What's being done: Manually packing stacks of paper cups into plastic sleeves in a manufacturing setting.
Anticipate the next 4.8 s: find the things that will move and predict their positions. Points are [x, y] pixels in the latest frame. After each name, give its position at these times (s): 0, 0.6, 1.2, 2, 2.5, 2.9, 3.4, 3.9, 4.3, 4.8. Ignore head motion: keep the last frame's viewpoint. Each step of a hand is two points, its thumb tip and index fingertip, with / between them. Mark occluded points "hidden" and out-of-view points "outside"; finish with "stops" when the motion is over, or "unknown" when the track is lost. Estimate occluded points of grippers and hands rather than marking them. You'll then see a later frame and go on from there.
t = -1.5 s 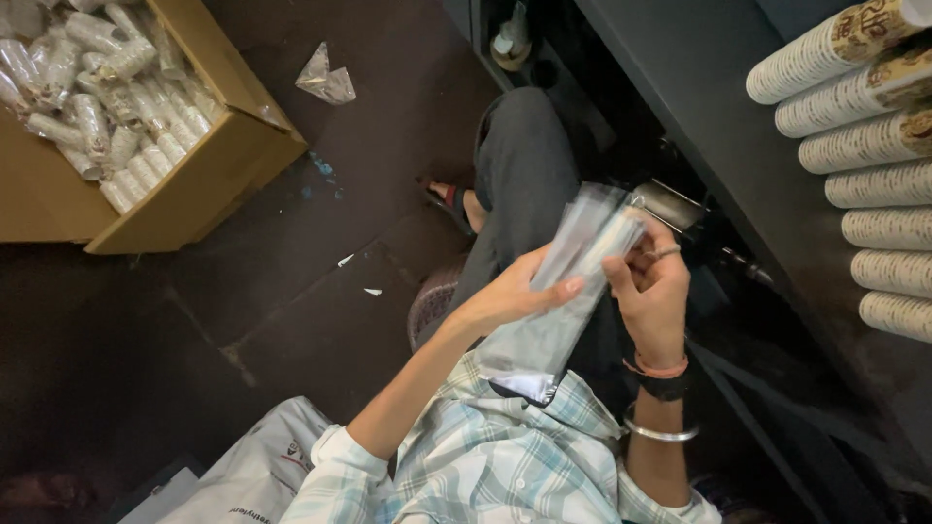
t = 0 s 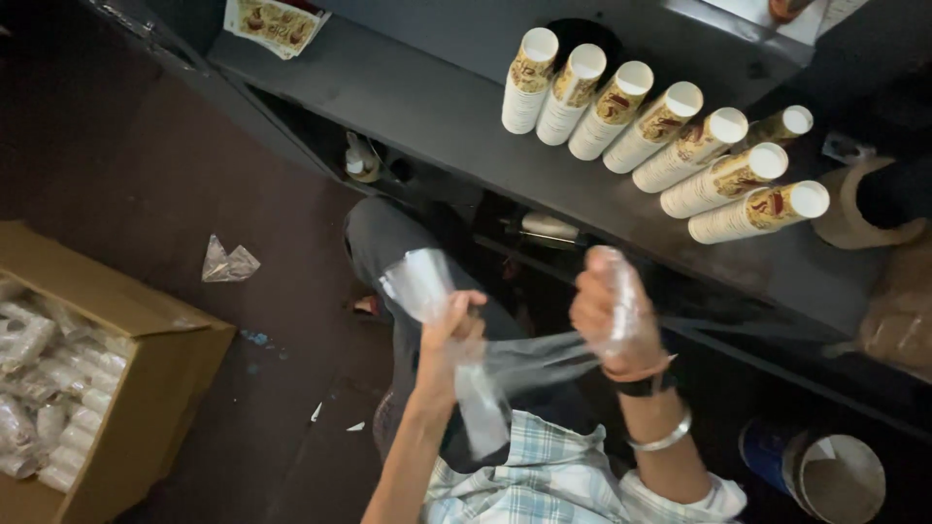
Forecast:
bundle of clear plastic sleeves: [451, 342] [491, 329] [558, 394] [695, 266] [539, 292] [429, 359] [195, 452] [464, 319] [468, 335] [462, 313]
stack of printed paper cups: [754, 214] [754, 214] [754, 214] [771, 207] [503, 374] [465, 374] [59, 400] hidden hidden hidden
single clear plastic sleeve: [546, 354] [518, 368] [514, 439] [922, 166] [503, 374] [466, 366] [59, 400] hidden hidden hidden
single clear plastic sleeve: hidden hidden hidden hidden hidden hidden hidden hidden [517, 302] [506, 345]
left hand: [468, 302]/[482, 307] [534, 313]/[533, 315] [569, 407]/[572, 381] [732, 209]/[728, 215] [565, 286]/[565, 288] [458, 337]/[459, 321] [275, 357]/[284, 341] [491, 324]/[474, 280] [492, 321]/[499, 315] [497, 293]/[501, 295]
right hand: [594, 266]/[571, 274] [581, 298]/[571, 322] [576, 418]/[556, 394] [768, 209]/[777, 196] [581, 336]/[551, 344] [489, 268]/[468, 277] [464, 287]/[461, 262] [494, 302]/[497, 302] [531, 280]/[529, 285] [502, 279]/[484, 269]

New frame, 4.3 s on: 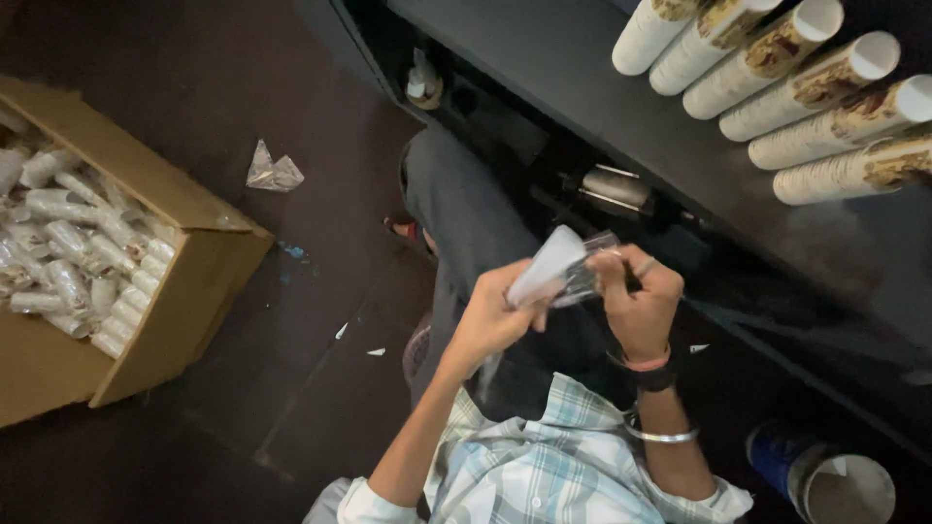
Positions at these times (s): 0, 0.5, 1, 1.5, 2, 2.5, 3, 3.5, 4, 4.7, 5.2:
bundle of clear plastic sleeves: [521, 298] [517, 275] [554, 286] [725, 208] [666, 254] [531, 273] [475, 314] [370, 288] [509, 282] [527, 288] [515, 272]
stack of printed paper cups: [859, 172] [859, 172] [859, 172] [859, 172] [785, 197] [534, 375] [520, 362] hidden hidden hidden hidden
single clear plastic sleeve: [580, 274] [561, 315] [541, 343] [744, 246] [837, 195] [538, 368] [520, 360] hidden hidden hidden hidden
single clear plastic sleeve: hidden hidden hidden hidden hidden hidden hidden hidden [552, 262] [558, 275] [563, 289]
left hand: [550, 288]/[557, 283] [558, 260]/[559, 263] [591, 280]/[590, 285] [806, 208]/[796, 213] [704, 203]/[707, 205] [583, 275]/[577, 275] [508, 303]/[505, 280] [393, 268]/[374, 241] [531, 261]/[538, 277] [567, 268]/[574, 258] [554, 271]/[551, 278]
right hand: [599, 253]/[594, 258] [574, 247]/[552, 233] [592, 289]/[589, 300] [872, 204]/[866, 204] [773, 179]/[789, 162] [563, 320]/[549, 326] [524, 296]/[507, 272] [500, 270]/[493, 248] [556, 269]/[558, 280] [583, 251]/[567, 245] [605, 251]/[584, 270]

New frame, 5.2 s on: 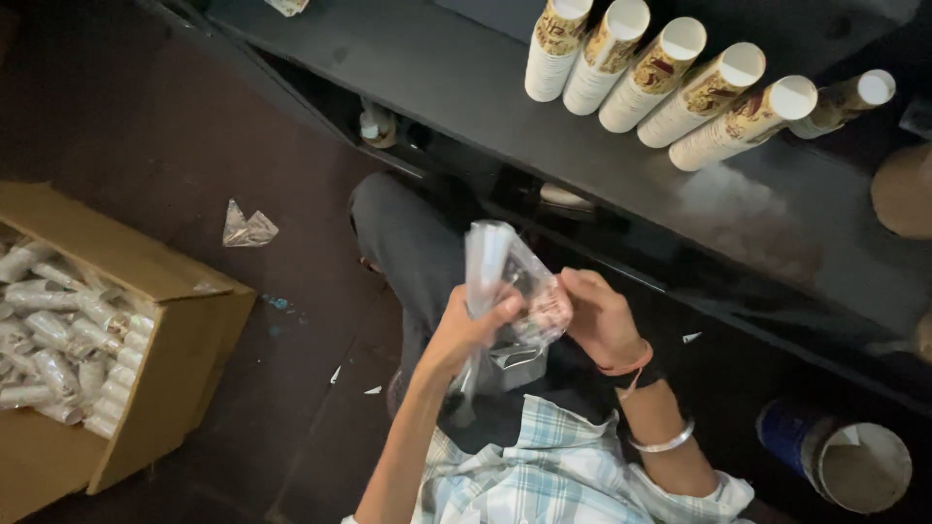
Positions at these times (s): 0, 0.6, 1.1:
bundle of clear plastic sleeves: [481, 306] [562, 296] [654, 184]
single clear plastic sleeve: [527, 317] [589, 349] [739, 205]
left hand: [516, 301]/[518, 306] [593, 327]/[589, 333] [711, 138]/[709, 142]
right hand: [561, 276]/[544, 297] [622, 343]/[615, 339] [789, 121]/[784, 110]

